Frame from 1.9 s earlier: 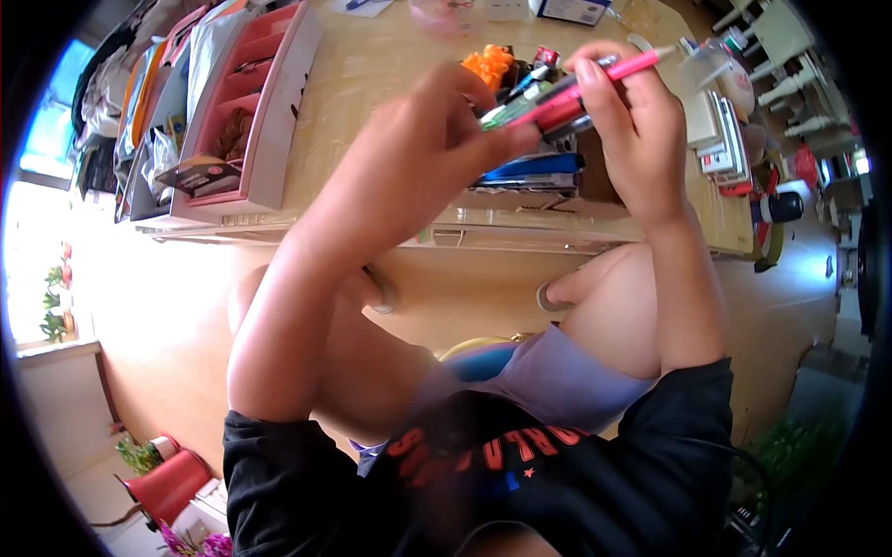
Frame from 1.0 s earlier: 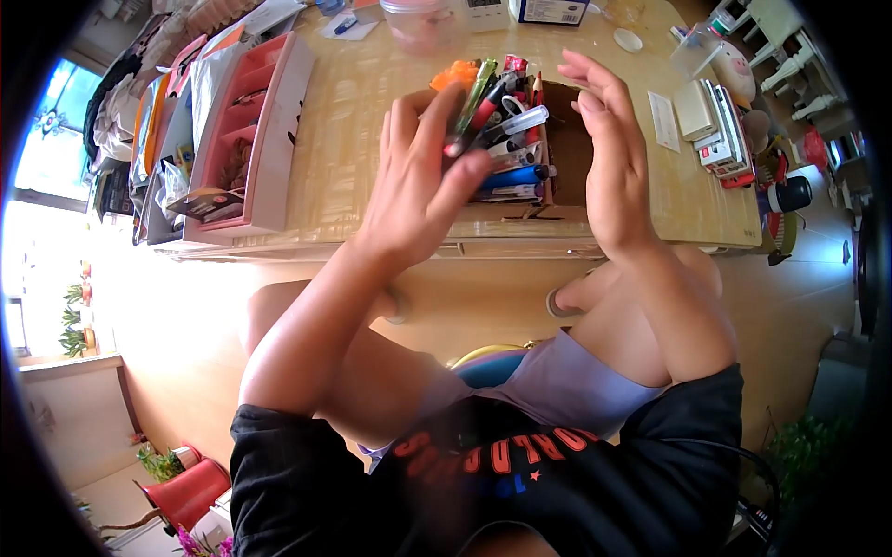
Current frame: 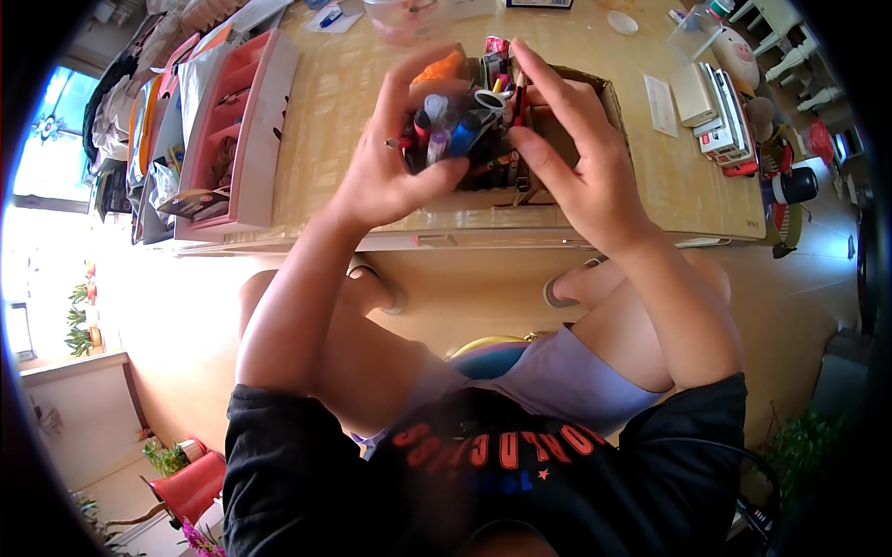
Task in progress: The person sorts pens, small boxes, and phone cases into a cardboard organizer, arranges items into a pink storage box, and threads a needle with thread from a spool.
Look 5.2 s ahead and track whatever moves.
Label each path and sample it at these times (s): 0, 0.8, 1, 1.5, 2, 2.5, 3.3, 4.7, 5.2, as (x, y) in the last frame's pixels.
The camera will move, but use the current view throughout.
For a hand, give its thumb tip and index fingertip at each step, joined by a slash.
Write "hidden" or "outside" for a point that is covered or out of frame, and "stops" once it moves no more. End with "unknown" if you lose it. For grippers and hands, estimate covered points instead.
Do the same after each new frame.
bunch of assorted pens: (457, 128) (437, 112) (468, 118) (471, 116) (483, 125) (476, 98) (480, 109) (471, 113) (464, 112)
left hand: (466, 171)/(439, 52) (485, 130)/(412, 45) (515, 184)/(456, 36) (502, 147)/(443, 48) (511, 185)/(458, 45) (485, 108)/(402, 27) (454, 83)/(383, 51) (489, 131)/(384, 41) (499, 135)/(401, 31)
right hand: (518, 137)/(514, 62) (548, 94)/(517, 40) (537, 136)/(508, 60) (524, 124)/(507, 45) (512, 135)/(495, 67) (490, 66)/(487, 51) (503, 95)/(481, 36) (528, 113)/(533, 104) (509, 155)/(501, 137)

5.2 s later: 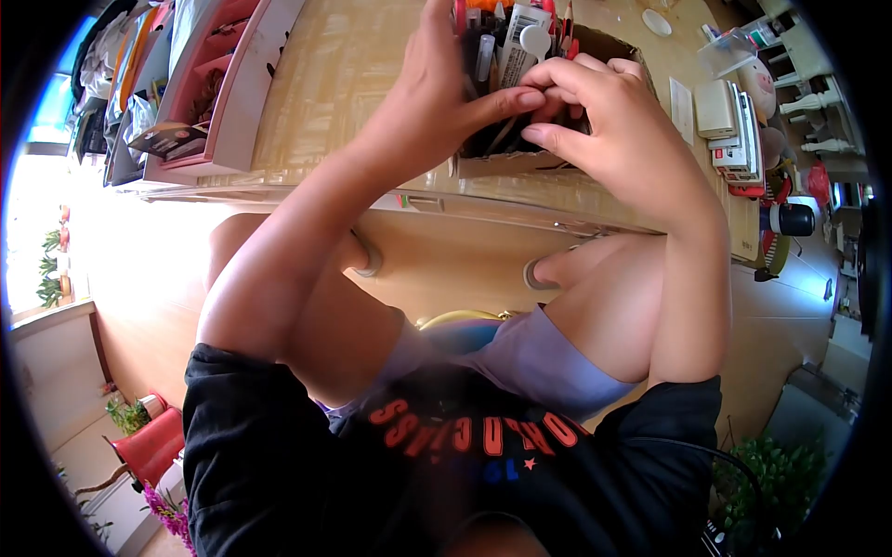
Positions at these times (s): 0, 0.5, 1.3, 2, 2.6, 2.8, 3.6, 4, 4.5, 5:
bunch of assorted pens: (502, 67) (498, 63) (504, 71) (516, 67) (495, 67) (500, 66) (481, 68) stops
small white paper packet: (682, 107) (682, 107) (682, 107) (682, 107) (682, 107) (682, 107) (683, 107) (683, 107) (699, 82) (606, 132)
left hand: (531, 100)/outside (531, 126)/outside (523, 107)/outside (508, 25)/outside (470, 3)/outside outside (591, 196)/(633, 175) (590, 179)/(630, 168) (572, 127)/(577, 89) (645, 123)/(652, 81)
right hand: (542, 123)/(535, 103) (529, 75)/(521, 62) (551, 58)/(555, 52) (563, 23)/outside (528, 40)/(529, 2) outside (695, 96)/(687, 80) (667, 131)/(684, 101) (710, 100)/(706, 78) (658, 149)/(655, 135)

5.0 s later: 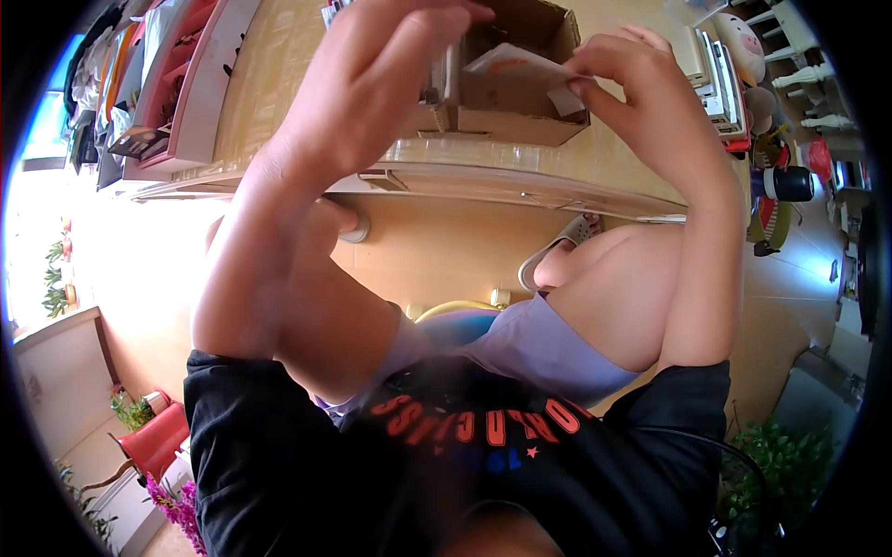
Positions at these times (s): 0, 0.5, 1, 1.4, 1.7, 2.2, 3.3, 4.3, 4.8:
cardboard organizer: (454, 72) (454, 72) (459, 79) (453, 71) (454, 65) (497, 72) (594, 66) (585, 50) (584, 49)
small white paper packet: (527, 75) (529, 100) (532, 111) hidden hidden hidden hidden hidden hidden
cream plastic case: (689, 61) (689, 61) (689, 61) (689, 61) (689, 61) (689, 61) (689, 61) (679, 59) (684, 36)
left hand: (478, 21)/outside (489, 92)/(506, 78) (494, 124)/(522, 98) (477, 124)/(480, 122) (473, 132)/(479, 133) (484, 157)/(526, 135) (561, 105)/(490, 59) (526, 46)/(496, 33) (536, 38)/(505, 5)
right hand: (586, 83)/(581, 68) (587, 104)/(567, 93) (592, 111)/(568, 106) (558, 129)/(552, 112) (553, 136)/(543, 130) (562, 211)/(556, 197) (580, 172)/(593, 148) (679, 51)/(707, 55) (688, 22)/(703, 37)

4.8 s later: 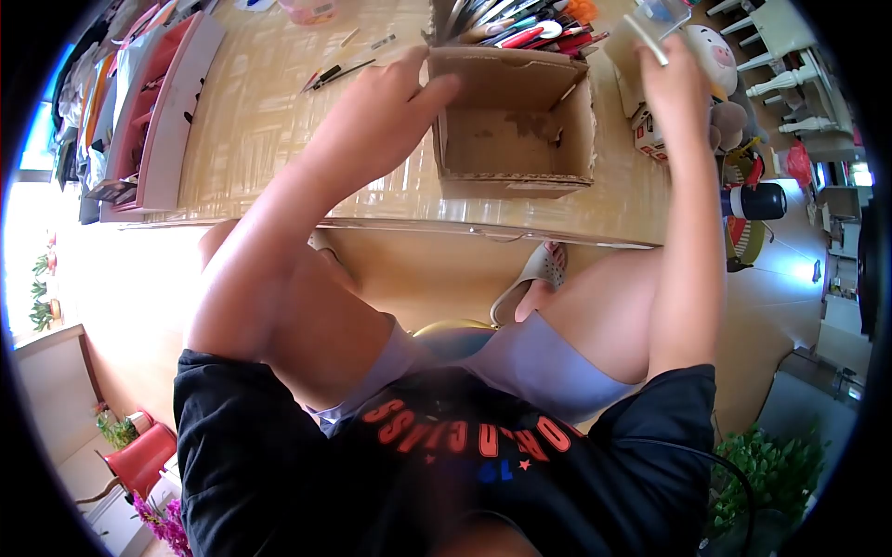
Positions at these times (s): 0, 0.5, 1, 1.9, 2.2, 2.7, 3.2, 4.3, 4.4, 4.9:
cream plastic case: (634, 58) (543, 118) (459, 104) (449, 100) (449, 99) (451, 100) (454, 108) stops
slim gray-white case: (649, 66) (649, 66) (649, 66) (613, 83) (603, 68) (624, 34) (473, 82) stops
left hand: (450, 90)/(424, 54) (428, 103)/(427, 93) (425, 59)/(442, 74) (461, 89)/(435, 86) (461, 87)/(430, 93) (457, 83)/(433, 89) (451, 79)/(434, 87) (484, 66)/(456, 89) stops
right hand: (638, 43)/(657, 57) (547, 82)/(566, 89) (469, 76)/(485, 103) (603, 76)/(622, 60) (589, 86)/(608, 71) (708, 2)/(698, 7) (457, 67)/(491, 79) (588, 89)/(617, 77) (584, 88)/(623, 80) (577, 85)/(601, 89)

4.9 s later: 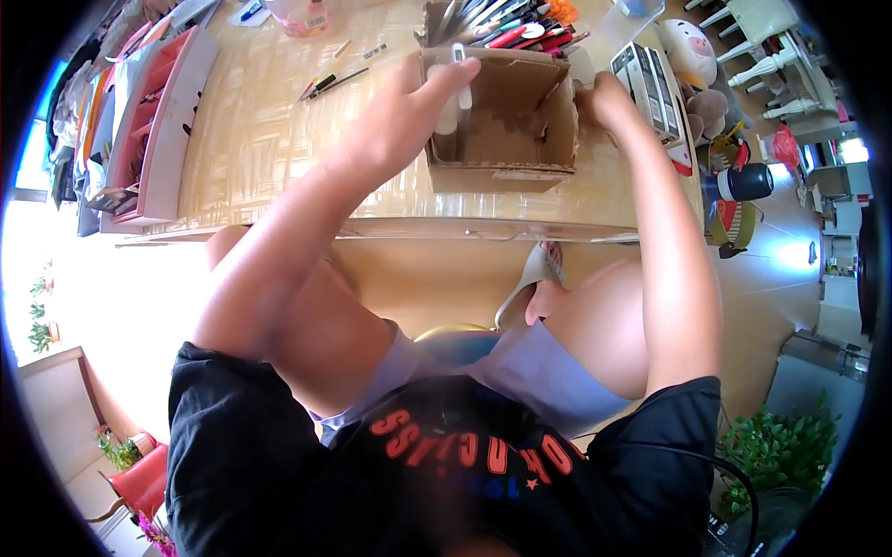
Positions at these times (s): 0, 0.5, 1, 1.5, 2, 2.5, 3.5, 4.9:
cream plastic case: (443, 107) (444, 104) (443, 105) (444, 106) (460, 101) hidden hidden (451, 102)
slim gray-white case: (461, 79) (467, 80) (467, 79) (465, 80) (467, 92) (461, 102) (466, 110) (469, 82)
white and orange tin: (585, 100) (608, 59) (494, 105) (473, 116) (475, 99) (474, 101) (476, 108) (481, 99)
white gel pen box: (640, 91) (640, 91) (640, 91) (640, 91) (640, 91) (640, 91) (635, 82) (532, 74)
left hand: (469, 62)/(445, 89) (472, 62)/(418, 67) (471, 64)/(439, 77) (463, 61)/(426, 57) (468, 126)/(505, 37) (467, 128)/(508, 56) (466, 124)/(504, 58) (491, 146)/(477, 25)
right hand: (560, 83)/(583, 86) (649, 23)/(628, 11) (483, 43)/(494, 77) (485, 99)/(471, 109) (496, 78)/(475, 88) (676, 63)/(680, 64) (654, 90)/(670, 91) (507, 42)/outside

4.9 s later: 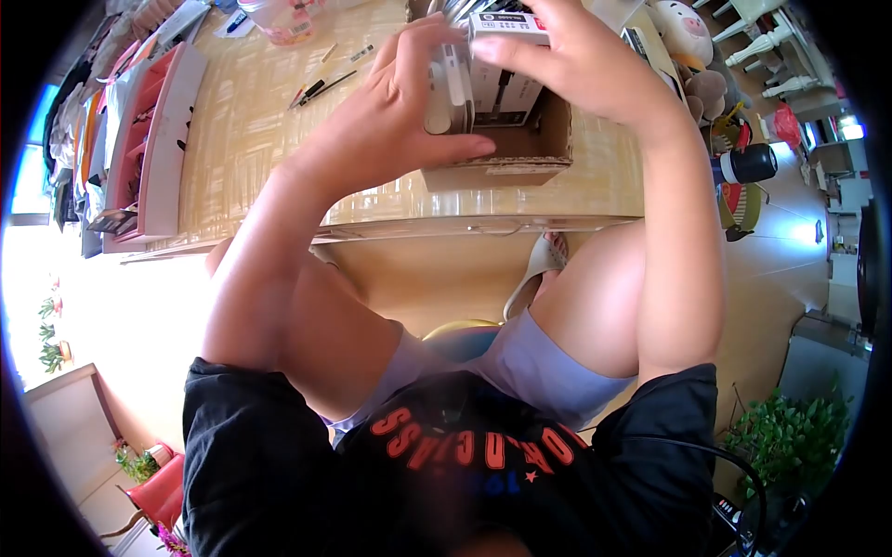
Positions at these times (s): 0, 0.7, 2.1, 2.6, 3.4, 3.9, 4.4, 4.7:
cream plastic case: (436, 100) (438, 103) (450, 88) (458, 85) (450, 104) stops
slim gray-white case: (454, 78) (458, 84) (460, 78) (474, 85) (461, 83) stops
white and orange tin: (467, 95) (470, 101) (477, 89) (484, 89) (474, 86) stops
white gel pen box: (507, 67) (520, 75) (529, 64) (535, 65) (532, 63) (526, 66) stops
white gel pen box: (644, 58) (642, 83) (673, 80) (622, 67) (609, 62) (608, 70) (612, 73) (616, 78)
left hand: (481, 143)/(457, 19) (479, 137)/(502, 20) (490, 123)/(474, 21) (494, 123)/(489, 19) (499, 120)/(498, 19) (491, 126)/(484, 19) (493, 124)/(483, 11) (492, 126)/(481, 11)
right hand: (486, 34)/outside (650, 84)/(674, 90) (688, 66)/(706, 44) (642, 39)/(643, 12) (589, 35)/outside (585, 53)/outside (592, 48)/(615, 18) (602, 66)/(623, 25)

